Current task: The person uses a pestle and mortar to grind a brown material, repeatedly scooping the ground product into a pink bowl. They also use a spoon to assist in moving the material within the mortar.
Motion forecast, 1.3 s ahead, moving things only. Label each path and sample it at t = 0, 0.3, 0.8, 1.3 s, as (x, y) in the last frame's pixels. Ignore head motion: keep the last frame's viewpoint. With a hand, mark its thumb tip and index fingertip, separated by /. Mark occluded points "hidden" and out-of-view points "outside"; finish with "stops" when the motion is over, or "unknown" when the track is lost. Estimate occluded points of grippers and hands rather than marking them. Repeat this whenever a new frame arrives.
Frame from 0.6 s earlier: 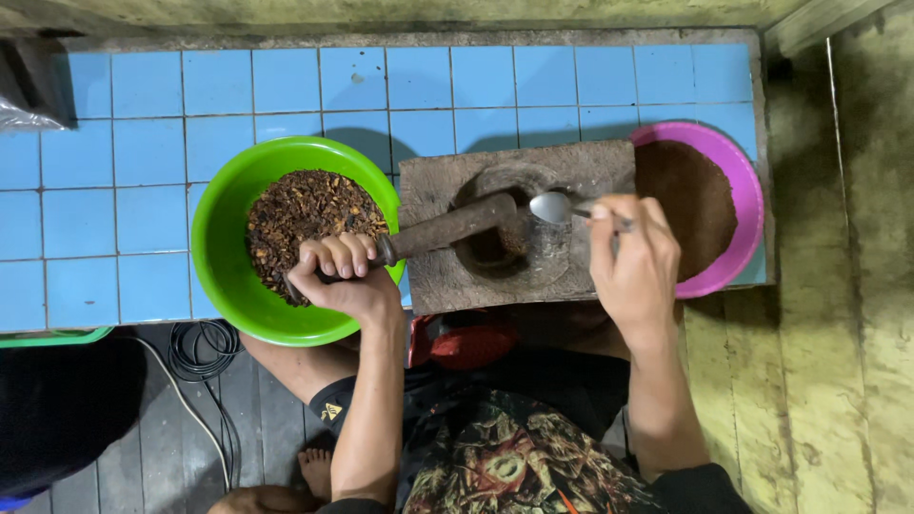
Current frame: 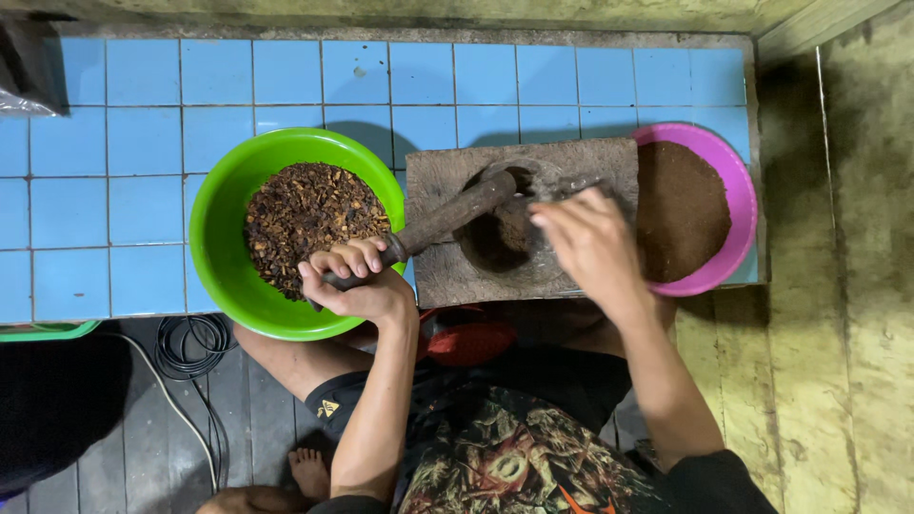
metal spoon: (540, 208) (539, 214) (519, 228) (532, 211)
right hand: (540, 221)/(531, 216) (554, 228)/(544, 221) (525, 248)/(515, 240) (552, 223)/(538, 216)

